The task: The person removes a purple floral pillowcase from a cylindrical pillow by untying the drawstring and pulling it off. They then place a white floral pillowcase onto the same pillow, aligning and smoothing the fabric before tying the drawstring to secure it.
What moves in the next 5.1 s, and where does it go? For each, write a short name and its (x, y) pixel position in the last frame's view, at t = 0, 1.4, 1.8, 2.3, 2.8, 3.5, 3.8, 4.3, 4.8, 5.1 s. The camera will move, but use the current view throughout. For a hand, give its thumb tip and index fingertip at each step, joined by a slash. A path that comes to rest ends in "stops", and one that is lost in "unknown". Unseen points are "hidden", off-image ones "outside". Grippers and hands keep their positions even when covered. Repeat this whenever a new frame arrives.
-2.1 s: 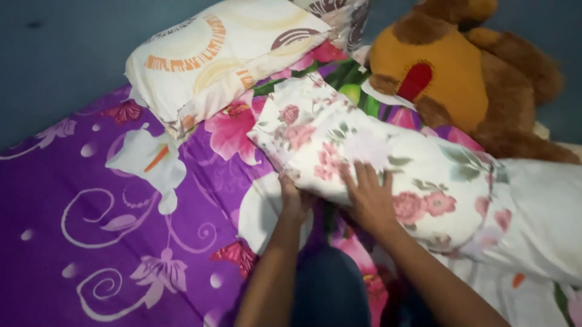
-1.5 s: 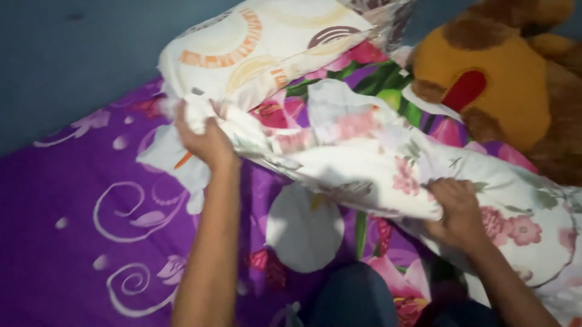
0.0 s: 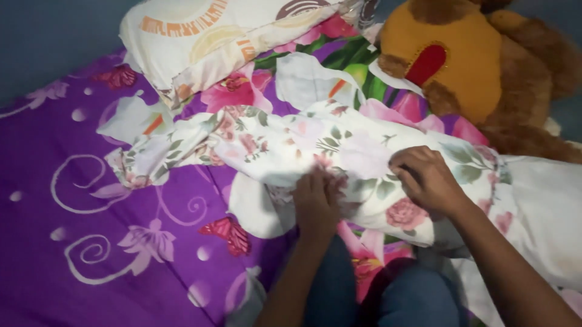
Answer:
white floral pillowcase: (336, 163) (353, 165) (373, 181) (352, 148) (373, 154) (382, 152) (373, 149) (362, 141) (358, 133) (376, 168)
white cylindrical bolster pillow: (527, 209) (530, 214) (522, 250) (489, 174) (501, 198) (514, 206) (518, 194) (525, 199) (519, 204) (504, 270)
left hand: (336, 180)/(328, 179) (325, 197)/(317, 191) (319, 186)/(299, 169) (358, 134)/(356, 139) (362, 169)/(357, 156) (377, 189)/(371, 189) (354, 189)/(354, 185) (356, 184)/(327, 169) (357, 187)/(338, 170) (326, 173)/(309, 161)
right hand: (391, 171)/(388, 168) (389, 203)/(373, 174) (427, 150)/(411, 143) (369, 128)/(350, 115) (431, 145)/(417, 136) (438, 142)/(426, 132) (393, 196)/(388, 164) (418, 170)/(409, 162) (427, 200)/(426, 173) (425, 161)/(433, 160)

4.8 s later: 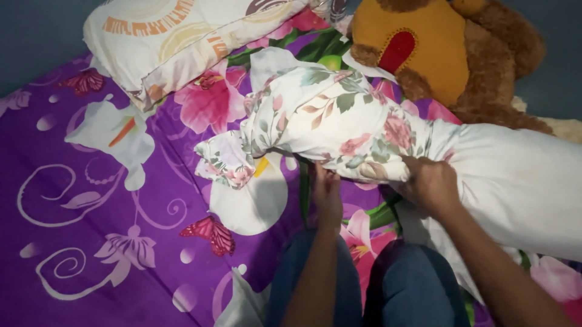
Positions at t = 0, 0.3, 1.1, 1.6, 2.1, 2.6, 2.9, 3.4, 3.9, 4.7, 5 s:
white floral pillowcase: (332, 123) (351, 154) (366, 137) (366, 121) (363, 110) (357, 113) (352, 115) (366, 140) (355, 146) (357, 184) (336, 202)
white cylindrical bolster pillow: (486, 177) (476, 239) (509, 166) (505, 162) (515, 148) (508, 165) (509, 168) (534, 169) (528, 184) outside (555, 251)
left hand: (335, 177)/(316, 161) (303, 164)/(285, 153) (341, 145)/(340, 138) (330, 143)/(335, 145) (339, 145)/(333, 133) (304, 132)/(306, 134) (292, 110)/(279, 126) (275, 143)/(272, 154) (287, 110)/(303, 80) (275, 170)/(284, 165) (270, 219)/(280, 191)
right hand: (403, 182)/(400, 156) (396, 143)/(405, 143) (395, 123)/(384, 120) (370, 143)/(355, 113) (419, 121)/(408, 108) (445, 156)/(448, 168) (453, 164)/(452, 176) (496, 178)/(506, 195) (473, 153)/(473, 166) (537, 213)/(553, 225) (448, 193)/(462, 197)

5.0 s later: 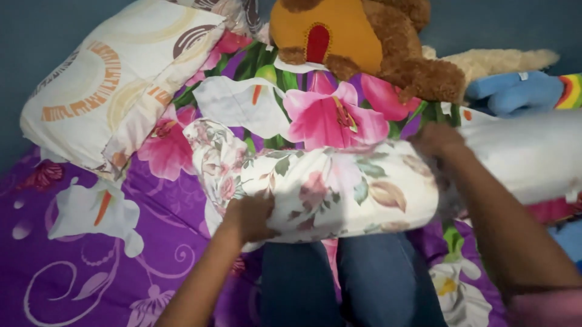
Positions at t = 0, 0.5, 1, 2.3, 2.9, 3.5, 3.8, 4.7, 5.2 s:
white floral pillowcase: (323, 189) (335, 193) (313, 156) (333, 164) (268, 126) (271, 138) (277, 145) (289, 143) (280, 143)
white cylindrical bolster pillow: (500, 159) (527, 175) (467, 128) (537, 161) (326, 233) (331, 244) (331, 237) (336, 242) (323, 242)
left hand: (273, 226)/(272, 199) (287, 150)/(277, 164) (252, 182)/(238, 186) (307, 108)/(312, 117) (287, 147)/(275, 134) (310, 181)/(304, 187) (261, 141)/(253, 120) (244, 162)/(237, 150) (255, 115)/(257, 116)
right hand: (410, 144)/(422, 143) (442, 122)/(442, 126) (436, 144)/(437, 154) (465, 151)/(472, 149) (352, 185)/(348, 189) (301, 148)/(298, 143) (283, 136)/(280, 121) (320, 151)/(318, 156) (319, 124)/(315, 125)

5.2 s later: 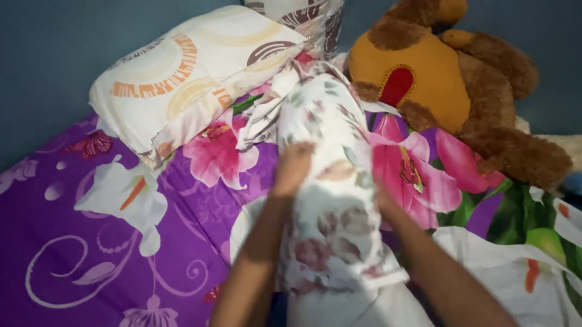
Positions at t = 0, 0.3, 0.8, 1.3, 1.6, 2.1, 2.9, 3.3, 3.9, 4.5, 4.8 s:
white floral pillowcase: (329, 177) (356, 172) (347, 176) (335, 171) (331, 183) (357, 172) (358, 170) (354, 164) (361, 168) (353, 170) (349, 164)
white cylindrical bolster pillow: (350, 307) (365, 307) (360, 305) (359, 299) (353, 299) (364, 296) (384, 287) (394, 280) (383, 288) (357, 297) (353, 292)
left hand: (313, 141)/(313, 142) (364, 159)/(359, 158) (326, 149)/(328, 151) (294, 151)/(281, 155) (293, 94)/(285, 88) (312, 142)/(306, 121) (333, 156)/(333, 160) (335, 178)/(334, 180) (327, 144)/(322, 135) (354, 155)/(351, 155) (337, 152)/(340, 156)
right hand: (379, 169)/(372, 168) (370, 131)/(375, 121) (375, 157)/(370, 158) (373, 158)/(366, 158) (361, 177)/(359, 182) (405, 164)/(399, 166) (368, 160)/(373, 125) (368, 185)/(362, 180) (397, 174)/(395, 165) (377, 155)/(374, 147) (374, 163)/(369, 159)

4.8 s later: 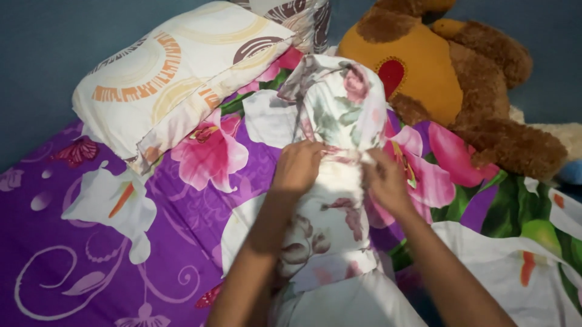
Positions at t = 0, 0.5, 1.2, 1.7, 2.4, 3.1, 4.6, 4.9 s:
white floral pillowcase: (336, 168) (340, 166) (327, 165) (331, 168) (337, 167) (345, 154) (338, 106) (339, 108)
white cylindrical bolster pillow: (344, 300) (346, 295) (379, 290) (372, 290) (373, 287) (353, 280) (371, 233) (373, 233)
left hand: (324, 155)/(327, 159) (291, 171)/(286, 167) (359, 213)/(351, 213) (317, 187)/(313, 184) (297, 173)/(289, 167) (332, 135)/(332, 135) (347, 149)/(343, 152) (351, 154)/(342, 129)
right hand: (362, 166)/(357, 162) (385, 185)/(385, 176) (358, 174)/(358, 143) (365, 176)/(358, 174) (388, 182)/(382, 181) (376, 134)/(379, 120) (385, 127)/(396, 106) (378, 143)/(379, 136)

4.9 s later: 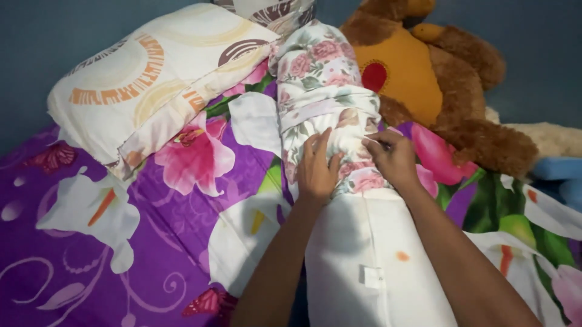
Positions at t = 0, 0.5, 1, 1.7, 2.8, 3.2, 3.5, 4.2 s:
white floral pillowcase: (327, 109) (333, 123) (355, 129) (343, 114) (337, 132) (343, 95) (314, 96) (333, 110)
white cylindrical bolster pillow: (364, 232) (372, 254) (382, 266) (344, 252) (331, 266) (328, 224) (337, 220) (356, 242)
left hand: (340, 154)/(330, 130) (357, 198)/(350, 204) (357, 209)/(353, 209) (353, 157)/(335, 141) (295, 197)/(290, 166) (300, 129)/(300, 125) (319, 156)/(322, 152) (315, 173)/(316, 156)
right hand: (366, 143)/(367, 136) (382, 179)/(378, 183) (391, 209)/(410, 180) (385, 191)/(390, 190) (353, 220)/(349, 206) (355, 181)/(357, 174) (369, 172)/(366, 162) (368, 186)/(365, 194)

